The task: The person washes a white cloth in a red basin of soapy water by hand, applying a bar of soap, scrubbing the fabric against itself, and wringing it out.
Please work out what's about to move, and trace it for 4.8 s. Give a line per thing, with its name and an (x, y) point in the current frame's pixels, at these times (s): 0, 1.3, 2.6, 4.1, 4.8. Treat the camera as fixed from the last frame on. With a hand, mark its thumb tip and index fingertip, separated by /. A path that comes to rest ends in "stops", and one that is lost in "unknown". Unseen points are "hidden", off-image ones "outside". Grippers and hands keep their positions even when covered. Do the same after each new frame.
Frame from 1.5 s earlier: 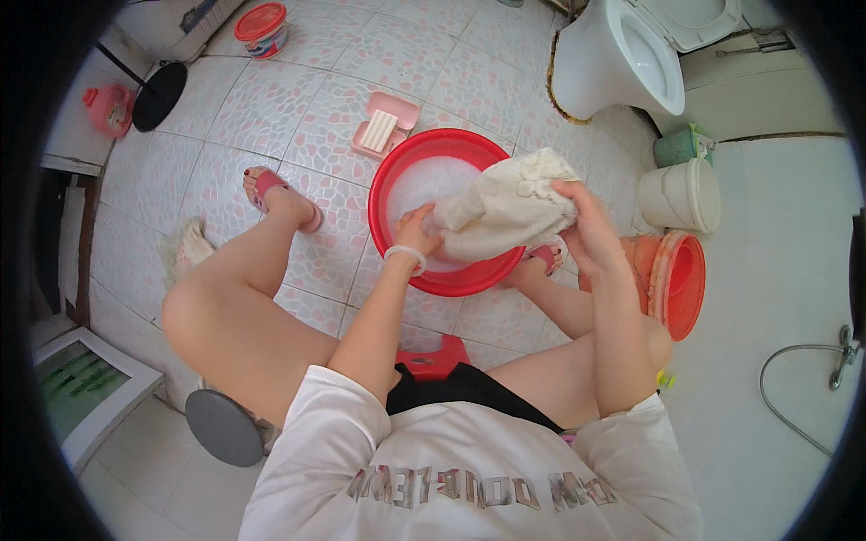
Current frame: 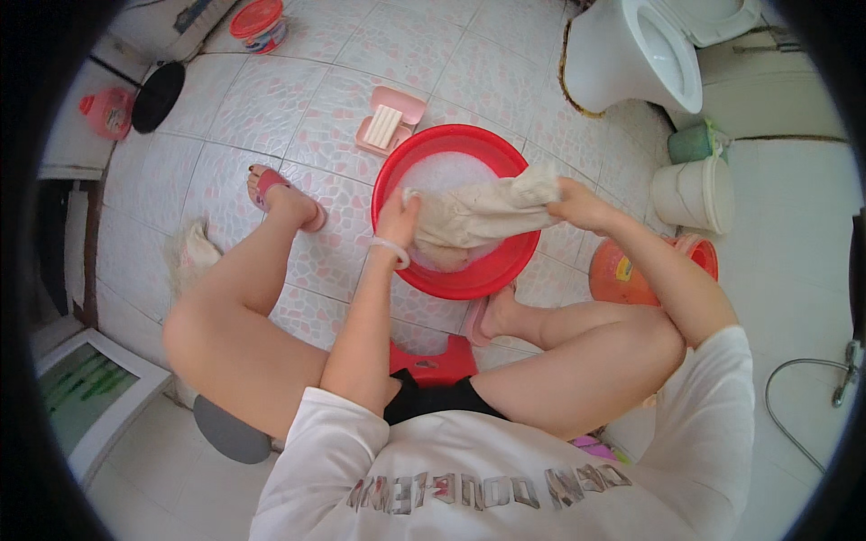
white cloth: (482, 212) (431, 229) (453, 213) (443, 221) (443, 221)
left hand: (418, 197)/(413, 196) (410, 235)/(404, 194) (428, 185)/(460, 186) (432, 240)/(417, 238) (412, 213)/(424, 213)
right hand: (549, 207)/(537, 190) (456, 225)/(446, 199) (472, 228)/(470, 186) (453, 233)/(445, 194) (448, 222)/(443, 200)

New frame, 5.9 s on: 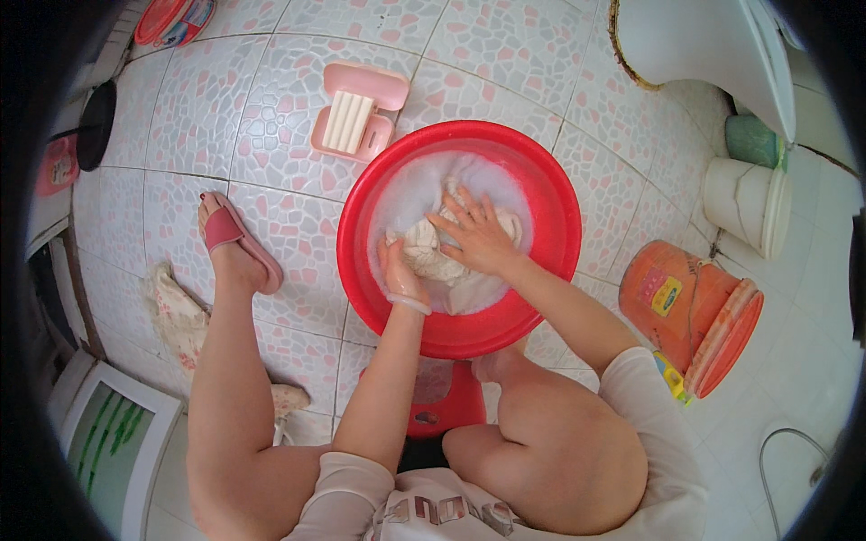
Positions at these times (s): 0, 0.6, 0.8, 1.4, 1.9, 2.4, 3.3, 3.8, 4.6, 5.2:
white cloth: (444, 249) (447, 245) (452, 275) (484, 273) (492, 267) (453, 219) (521, 273) (513, 285) (492, 221) (502, 220)
left hand: (399, 238)/(397, 225) (397, 226)/(407, 217) (424, 229)/(449, 221) (456, 217)/(500, 226) (464, 221)/(486, 226) (427, 247)/(374, 234) (427, 235)/(447, 235) (474, 213)/(531, 212) (526, 216)/(538, 207) (523, 215)/(526, 200)
right hand: (449, 236)/(441, 203) (449, 247)/(448, 214) (465, 286)/(448, 240) (460, 297)/(484, 259) (479, 257)/(492, 245) (501, 238)/(528, 201) (531, 258)/(517, 224) (538, 336)/(548, 279) (487, 305)/(496, 268) (480, 316)/(479, 278)

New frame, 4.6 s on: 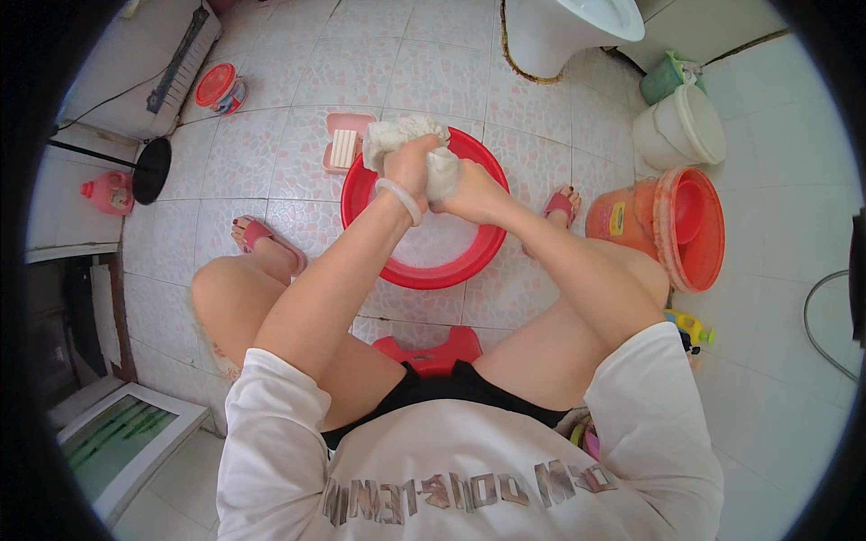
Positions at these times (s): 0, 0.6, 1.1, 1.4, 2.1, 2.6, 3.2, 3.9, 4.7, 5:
white cloth: (417, 149) (425, 150) (427, 181) (422, 179) (428, 169) (426, 170) (416, 171) (450, 168) (439, 173) (413, 229)
left hand: (433, 140)/(441, 136) (434, 143)/(439, 141) (389, 163)/(411, 164) (390, 159)/(402, 157) (403, 154)/(414, 155) (394, 186)/(389, 169) (363, 157)/(367, 149) (424, 173)/(432, 159) (390, 155)/(414, 155) (439, 181)/(442, 186)
right hand: (431, 205)/(434, 185) (428, 213)/(426, 196) (436, 189)/(437, 165) (453, 155)/(457, 146) (447, 179)/(454, 165) (480, 150)/(472, 150) (475, 156)/(484, 138) (472, 117)/(448, 122) (487, 147)/(466, 130) (408, 187)/(384, 184)

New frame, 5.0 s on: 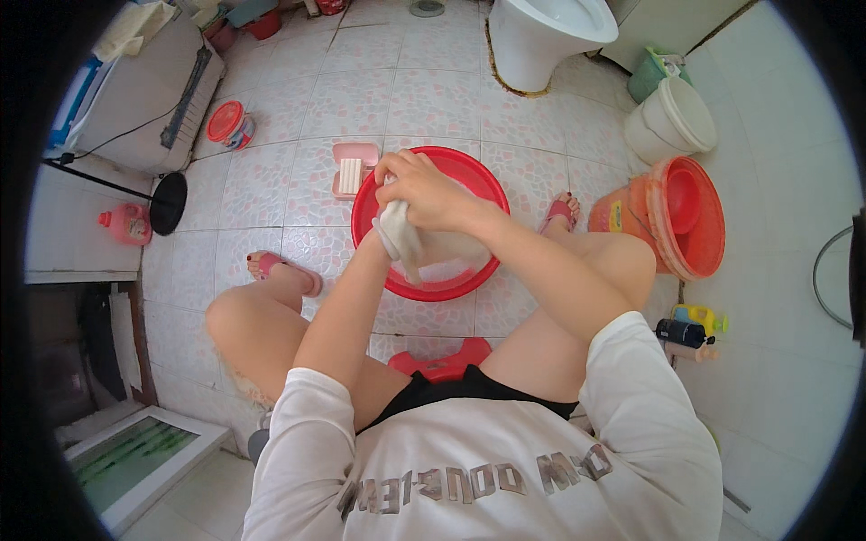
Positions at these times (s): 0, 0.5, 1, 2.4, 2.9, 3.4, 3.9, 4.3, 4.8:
white cloth: (417, 245) (424, 240) (409, 248) (395, 234) (391, 238) (402, 239) (395, 229) (400, 228) (409, 231)
ridged white soap bar: (349, 176) (349, 176) (349, 176) (407, 219) (411, 231) (437, 231) (433, 196) (418, 184) (454, 183)
left hand: (438, 199)/(442, 204) (449, 226)/(429, 211) (427, 239)/(414, 219) (394, 211)/(413, 208) (389, 206)/(406, 206) (395, 209)/(410, 208) (384, 206)/(402, 195) (402, 214)/(416, 198) (425, 215)/(423, 203)
right hand: (407, 206)/(385, 204) (408, 195)/(394, 181) (360, 193)/(349, 190) (416, 258)/(418, 205) (410, 234)/(428, 219) (447, 245)/(429, 224) (419, 174)/(427, 170) (405, 179)/(416, 169) (470, 152)/(449, 159)

